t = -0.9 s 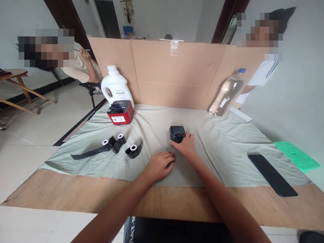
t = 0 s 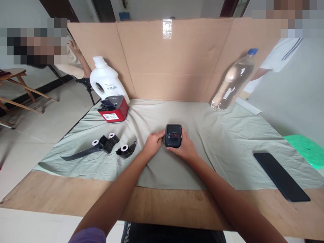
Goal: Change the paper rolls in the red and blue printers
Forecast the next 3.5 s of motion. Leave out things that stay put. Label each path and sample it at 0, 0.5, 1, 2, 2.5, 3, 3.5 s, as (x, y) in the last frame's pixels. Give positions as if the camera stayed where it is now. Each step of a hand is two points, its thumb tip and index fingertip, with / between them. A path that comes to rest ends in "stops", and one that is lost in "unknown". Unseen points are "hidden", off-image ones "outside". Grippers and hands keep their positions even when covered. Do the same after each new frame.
left hand: (160, 138)/(169, 131) (160, 139)/(169, 132) (160, 139)/(169, 133) (169, 137)/(169, 130) stops
right hand: (168, 148)/(180, 126) (168, 148)/(179, 126) (168, 147)/(178, 127) (176, 140)/(178, 128) (189, 129)/(185, 125) (187, 127)/(183, 124) (183, 122)/(181, 118)

